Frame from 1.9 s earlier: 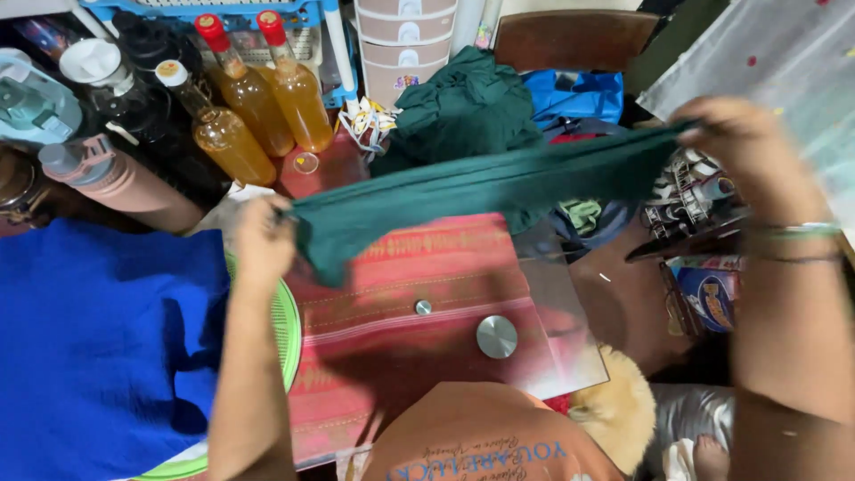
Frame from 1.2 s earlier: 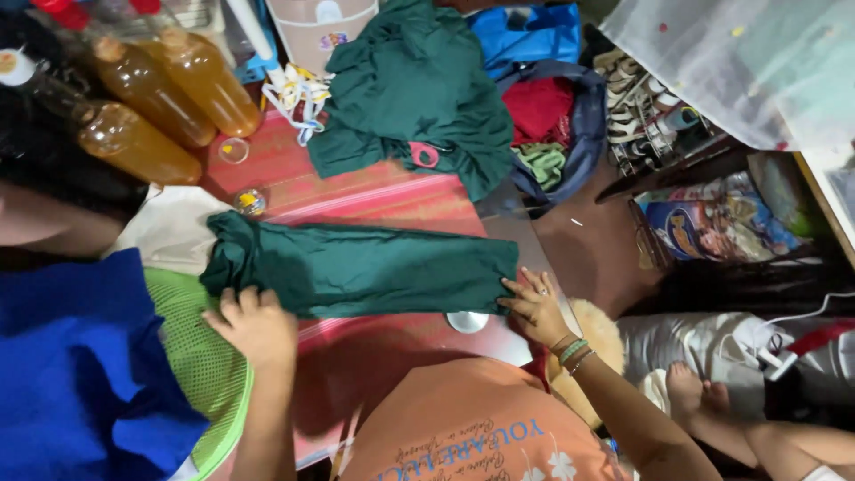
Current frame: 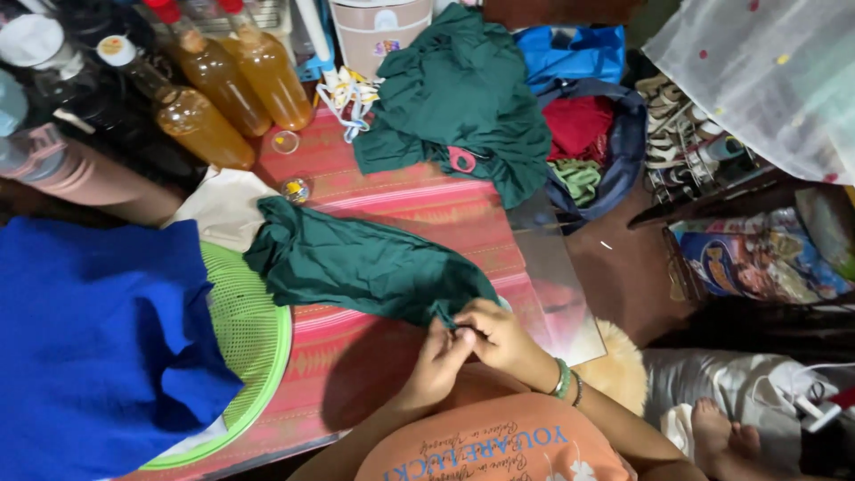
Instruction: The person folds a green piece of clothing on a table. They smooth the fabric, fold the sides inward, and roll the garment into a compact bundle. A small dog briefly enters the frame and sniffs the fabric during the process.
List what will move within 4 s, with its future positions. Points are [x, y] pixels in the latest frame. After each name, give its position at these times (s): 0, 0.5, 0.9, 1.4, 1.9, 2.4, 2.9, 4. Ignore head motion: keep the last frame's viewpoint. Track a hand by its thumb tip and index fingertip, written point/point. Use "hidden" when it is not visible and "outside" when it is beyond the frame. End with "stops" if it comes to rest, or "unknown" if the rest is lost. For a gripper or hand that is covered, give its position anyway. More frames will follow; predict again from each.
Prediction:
long dark green garment piece: [363, 267] [376, 279] [399, 344] [448, 275] [437, 280] [445, 286] [445, 284] [431, 293]
left hand: [465, 331]/[467, 320] [419, 306]/[420, 301] [314, 408]/[312, 367] [316, 302]/[300, 284] [331, 323]/[316, 304] [346, 344]/[328, 312] [313, 309]/[305, 301] [312, 314]/[309, 312]
right hand: [460, 329]/[458, 324] [455, 357]/[437, 357] [473, 284]/[459, 269] [541, 253]/[546, 238] [573, 256]/[589, 241] [560, 244]/[565, 232] [371, 291]/[360, 279] [440, 252]/[438, 244]

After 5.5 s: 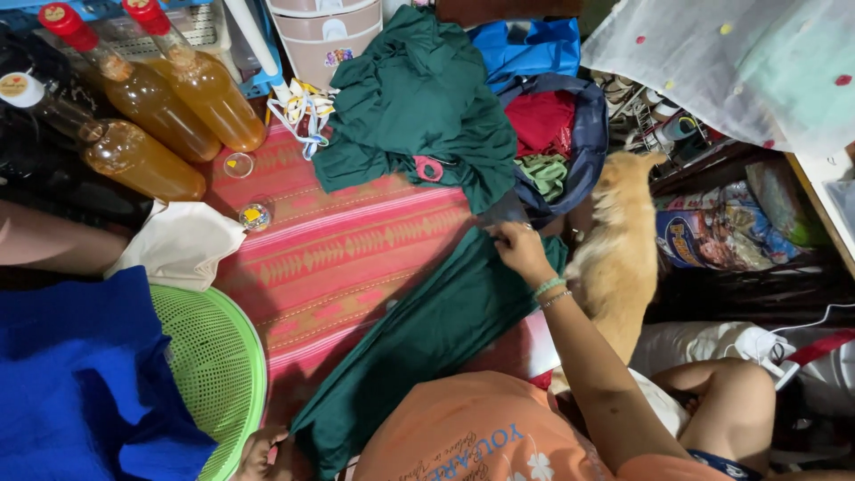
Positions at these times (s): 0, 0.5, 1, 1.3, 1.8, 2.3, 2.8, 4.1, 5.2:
long dark green garment piece: [421, 337] [424, 335] [422, 336] [420, 336] [422, 335] [429, 298] [457, 310] [447, 277] [428, 291]
left hand: [285, 433]/[287, 430] [289, 431]/[288, 427] [290, 431]/[286, 431] [289, 434]/[287, 431] [287, 431]/[282, 429] [260, 388]/[255, 385] [277, 387]/[268, 378] [368, 315]/[351, 283] [385, 307]/[367, 276]
right hand: [500, 243]/[492, 233] [497, 247]/[496, 233] [487, 237]/[485, 229] [482, 230]/[475, 223] [487, 229]/[484, 223] [606, 201]/[608, 193] [645, 234]/[644, 229] [385, 292]/[384, 262] [405, 294]/[402, 260]

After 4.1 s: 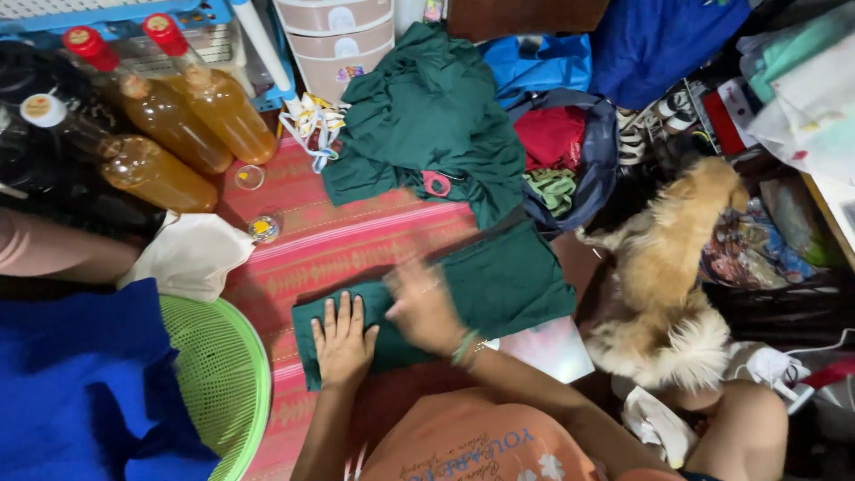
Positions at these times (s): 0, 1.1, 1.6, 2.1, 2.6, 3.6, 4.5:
long dark green garment piece: [454, 294] [435, 307] [426, 311] [426, 314] [427, 312] stops
left hand: [375, 330]/[359, 297] [392, 322]/[374, 291] [366, 347]/[350, 324] [319, 389]/[304, 384] [310, 389]/[304, 388] [314, 382]/[305, 385] [314, 383]/[306, 384]
right hand: [392, 308]/[391, 278] [412, 310]/[409, 276] [447, 288]/[448, 256] [327, 393]/[297, 373] [324, 400]/[296, 370] [306, 321]/[301, 317] [308, 325]/[300, 315]

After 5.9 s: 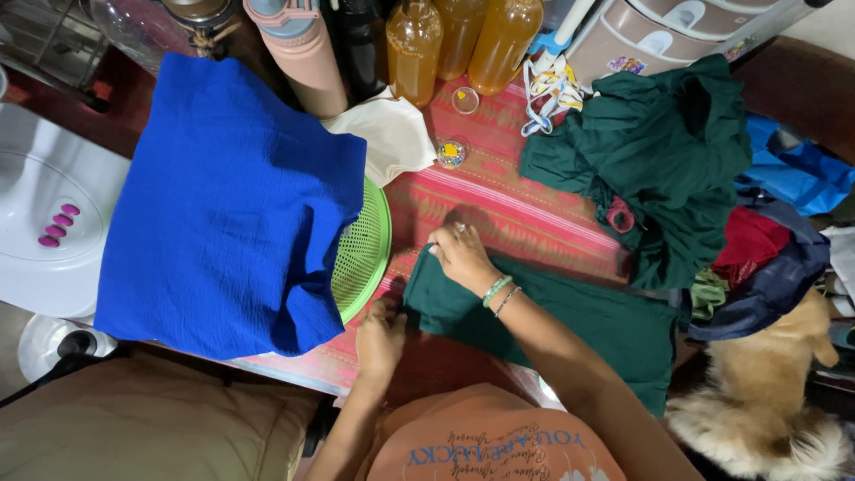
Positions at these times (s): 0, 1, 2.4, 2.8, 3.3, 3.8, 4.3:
long dark green garment piece: [548, 321] [550, 325] [538, 324] [541, 328] [536, 329] stops
left hand: [405, 315]/[395, 307] [409, 295]/[424, 275] [458, 304]/[450, 265] [437, 318]/[424, 278] [422, 311]/[411, 283] [392, 308]/[381, 306] [393, 304]/[377, 299]
right hand: [433, 249]/[432, 239] [423, 257]/[423, 249] [596, 314]/[630, 296] [521, 328]/[541, 295] [611, 325]/[640, 303] [608, 326]/[636, 302] [589, 320]/[618, 295]

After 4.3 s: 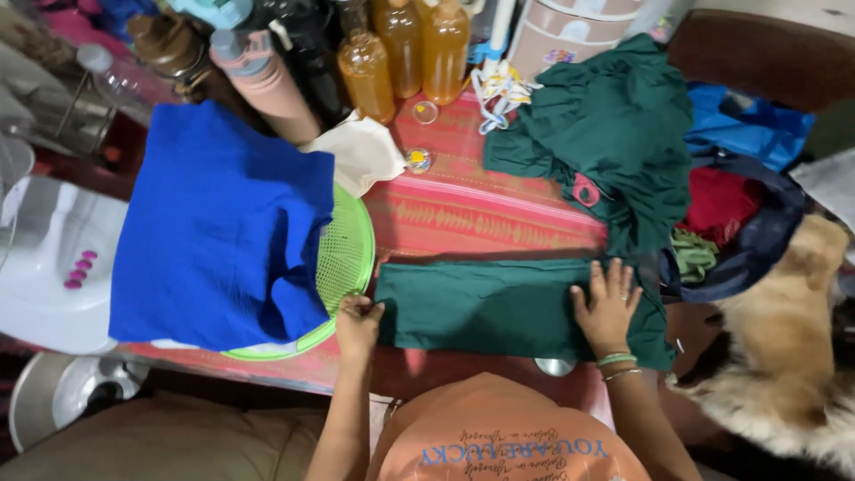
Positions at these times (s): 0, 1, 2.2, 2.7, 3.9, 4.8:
long dark green garment piece: [514, 307] [494, 300] [485, 297] [503, 301] [512, 302] [515, 305]
right hand: [570, 289]/[592, 261] [422, 154]/[417, 149] [410, 147]/[421, 156] [392, 282]/[393, 281] [381, 290]/[382, 288] [382, 293]/[384, 291]

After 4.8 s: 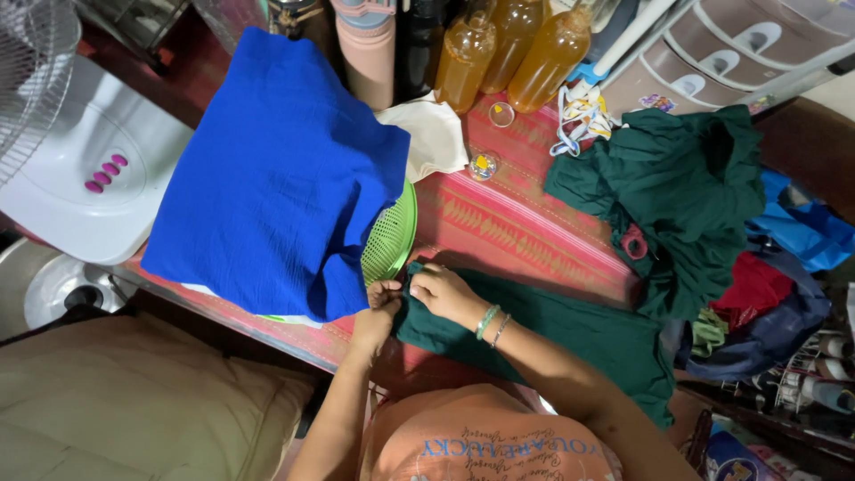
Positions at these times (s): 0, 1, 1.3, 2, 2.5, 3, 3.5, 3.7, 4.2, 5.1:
long dark green garment piece: [541, 341] [454, 335] [456, 334] [458, 333] [463, 330] [491, 336] [532, 336] [530, 339] [532, 341] [537, 342]
left hand: [403, 300]/[398, 285] [307, 344]/[306, 326] [306, 334]/[308, 333] [302, 321]/[286, 324] [299, 331]/[295, 327] [337, 339]/[330, 335] [373, 328]/[363, 324] [385, 339]/[372, 334] [385, 336]/[381, 326] [400, 357]/[392, 333]
right hand: [412, 290]/[413, 288] [526, 320]/[532, 285] [549, 298]/[560, 277] [553, 282]/[552, 278] [544, 275]/[549, 263] [584, 284]/[595, 281] [444, 303]/[442, 288] [393, 334]/[384, 316] [397, 345]/[393, 343] [395, 341]/[393, 328]

